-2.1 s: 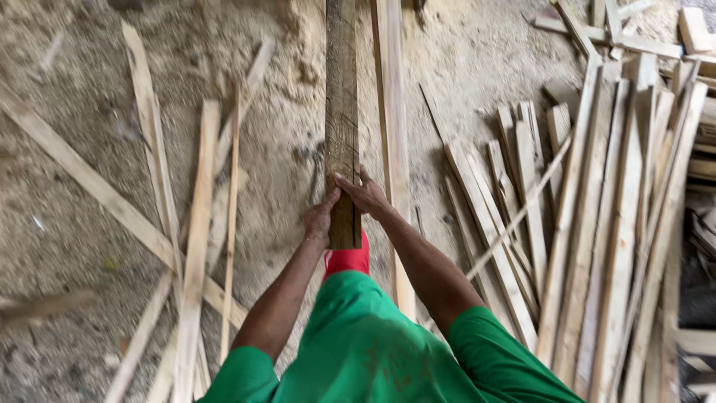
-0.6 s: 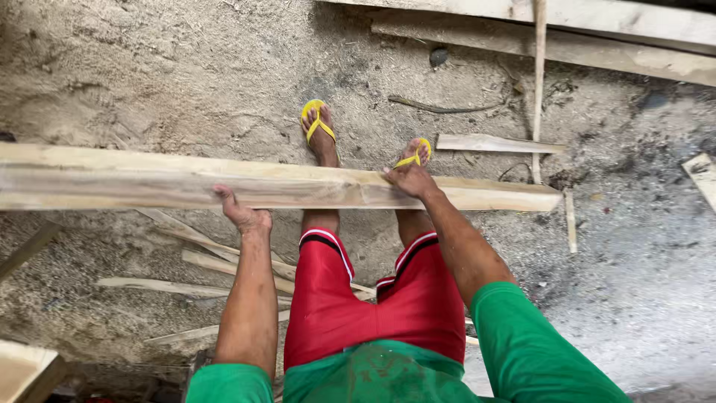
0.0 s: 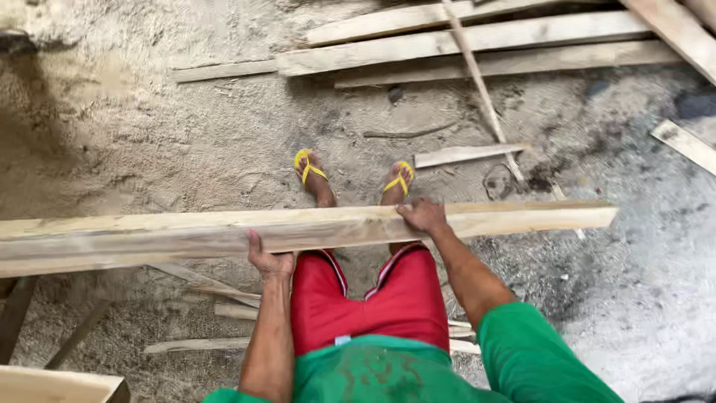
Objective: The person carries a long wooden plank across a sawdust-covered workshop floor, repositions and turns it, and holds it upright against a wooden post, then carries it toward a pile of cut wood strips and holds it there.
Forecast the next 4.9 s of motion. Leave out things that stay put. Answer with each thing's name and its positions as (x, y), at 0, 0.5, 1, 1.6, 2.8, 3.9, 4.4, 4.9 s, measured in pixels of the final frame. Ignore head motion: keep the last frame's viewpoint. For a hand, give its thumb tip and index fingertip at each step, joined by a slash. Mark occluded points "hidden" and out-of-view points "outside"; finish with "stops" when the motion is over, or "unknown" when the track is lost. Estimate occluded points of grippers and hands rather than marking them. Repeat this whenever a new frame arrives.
long pale wooden offcut plank: (263, 233) (397, 11) outside outside hidden hidden hidden hidden
long thick wooden plank with a dark knot: (56, 387) (56, 387) (56, 387) (56, 387) (56, 387) (56, 387) (56, 387) outside
left hand: (249, 233)/(263, 217) (366, 1)/outside (391, 29)/(375, 41) (163, 76)/(181, 102) outside outside outside outside
right hand: (399, 207)/(414, 203) (668, 46)/(665, 75) outside (350, 52)/(379, 68) outside outside outside outside

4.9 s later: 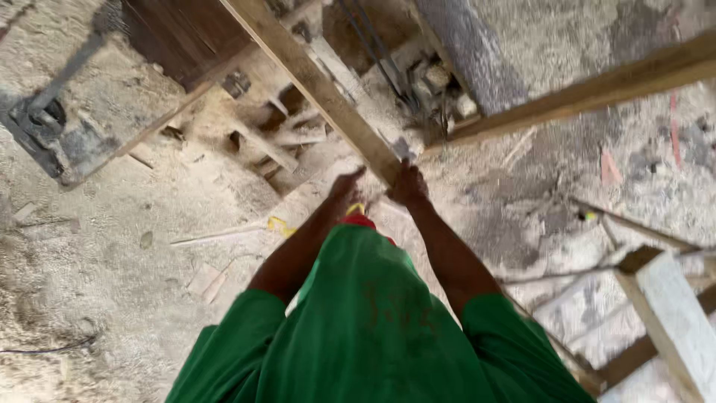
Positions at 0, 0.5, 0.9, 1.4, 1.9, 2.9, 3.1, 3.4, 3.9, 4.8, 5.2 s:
long thick wooden plank with a dark knot: (302, 73) (316, 101) (354, 136) (369, 174) (385, 196) (392, 188) (395, 182) (406, 179) (413, 175) (415, 170) (406, 172)
left hand: (368, 160)/(363, 176) (393, 165)/(380, 171) (418, 209)/(412, 207) (432, 251)/(398, 254) (432, 282)/(416, 276) (446, 259)/(446, 256) (455, 253)/(434, 260) (467, 245)/(428, 261) (467, 252)/(461, 250) (477, 248)/(460, 254) (466, 253)/(460, 254)
right hand: (377, 199)/(391, 151) (378, 200)/(394, 171) (420, 233)/(405, 230) (431, 256)/(426, 258) (421, 289)/(425, 264) (435, 296)/(446, 250) (438, 288)/(445, 250) (460, 268)/(449, 254) (475, 246)/(460, 246) (488, 240)/(462, 241) (466, 251)/(453, 251)

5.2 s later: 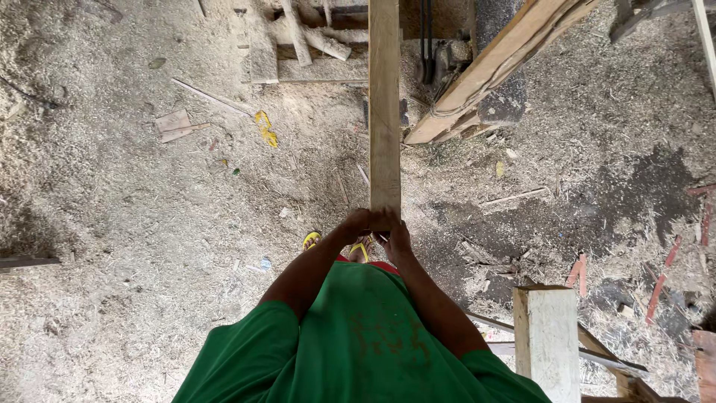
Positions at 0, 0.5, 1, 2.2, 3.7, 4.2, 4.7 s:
long thick wooden plank with a dark knot: (384, 95) (381, 98) (364, 94) (350, 98) (321, 72) (321, 81) (329, 65)
left hand: (392, 209)/(388, 216) (386, 193)/(373, 206) (368, 207)/(357, 205) (371, 203)/(333, 190) (304, 211)/(284, 189) (301, 216)/(292, 207) (319, 216)/(319, 217)
right hand: (392, 203)/(383, 205) (374, 204)/(373, 211) (339, 224)/(368, 215) (341, 213)/(344, 222) (327, 161)/(339, 147) (362, 194)/(373, 185) (337, 126)/(327, 101)

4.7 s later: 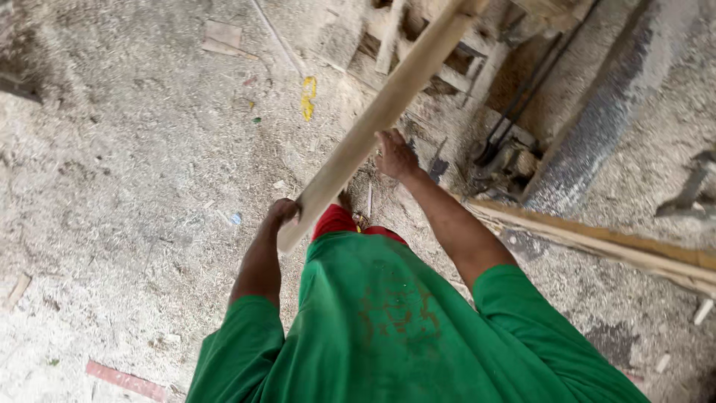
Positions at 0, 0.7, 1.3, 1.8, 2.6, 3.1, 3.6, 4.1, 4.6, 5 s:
long thick wooden plank with a dark knot: (397, 92) (465, 43) (460, 47) (398, 77) (311, 44) (224, 38) (132, 60) (131, 63) (169, 110) (182, 112)
left hand: (304, 220)/(304, 219) (318, 214)/(301, 216) (349, 155)/(368, 204) (272, 177)/(291, 216) (158, 101)/(164, 151) outside outside (63, 6)/(20, 45) (118, 34)/(80, 35) (161, 33)/(123, 19)
right hand: (369, 154)/(375, 124) (414, 129)/(400, 105) (395, 123)/(410, 109) (296, 178)/(319, 153) (316, 18)/(342, 26) (240, 25)/(272, 34) (183, 51)/(219, 60) (158, 64)/(196, 77) (187, 103)/(214, 122) (201, 116)/(223, 140)

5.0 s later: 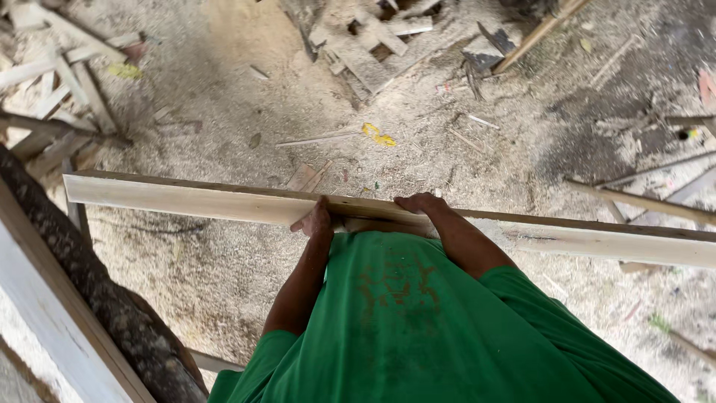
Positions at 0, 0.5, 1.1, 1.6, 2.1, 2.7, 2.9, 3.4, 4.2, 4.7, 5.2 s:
long thick wooden plank with a dark knot: (380, 216) (412, 196) (481, 168) (500, 126) (518, 106) (537, 85) (529, 80) (525, 87) (585, 128) (606, 168) (603, 210)
left hand: (325, 195)/(294, 225) (378, 156)/(340, 166) (458, 118)/(413, 118) (486, 76)/(442, 76) (498, 59)/(451, 61) (523, 40)/(477, 43) (518, 41)/(475, 46) (529, 50)/(500, 64) (611, 152)/(579, 151) (624, 230)/(614, 235) (698, 273)/(639, 279)
right hand: (392, 200)/(408, 202) (434, 188)/(448, 200) (499, 164)/(500, 181) (525, 126)/(527, 149) (541, 97)/(542, 122) (568, 81)/(566, 117) (544, 98)/(555, 107) (534, 124)/(550, 99) (606, 178)/(629, 150) (696, 228)/(707, 224) (715, 291)/(694, 308)

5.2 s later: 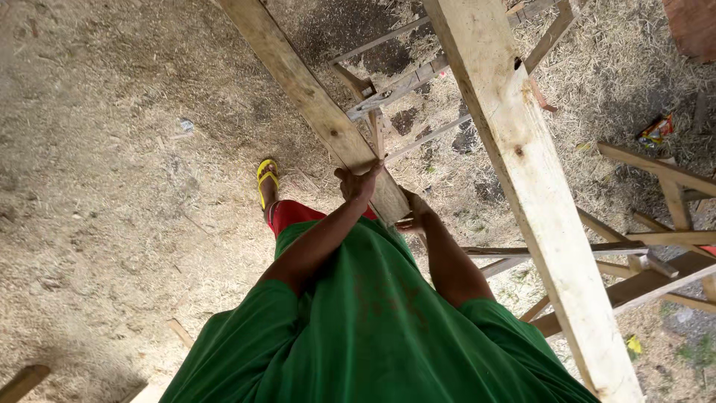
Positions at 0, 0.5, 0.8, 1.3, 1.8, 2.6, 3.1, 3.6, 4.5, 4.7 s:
long thick wooden plank with a dark knot: (296, 84) (312, 100) (296, 105) (288, 132) (320, 149) (247, 65) (208, 13) (229, 67) (222, 50) (227, 59)
left hand: (381, 160)/(341, 168) (389, 167)/(364, 175) (358, 180)/(360, 174) (284, 186)/(309, 170) (216, 199)/(217, 154) (347, 176)/(353, 169) (314, 137)/(318, 135) (321, 181)/(325, 173) (312, 151)/(317, 147) (312, 156)/(317, 152)
right hand: (401, 182)/(400, 200) (395, 174)/(369, 185) (363, 195)/(358, 188) (358, 174)/(336, 165) (394, 141)/(347, 105) (349, 172)/(327, 188) (317, 125)/(296, 145) (327, 164)/(304, 181) (314, 138)/(291, 159) (312, 141)/(290, 163)

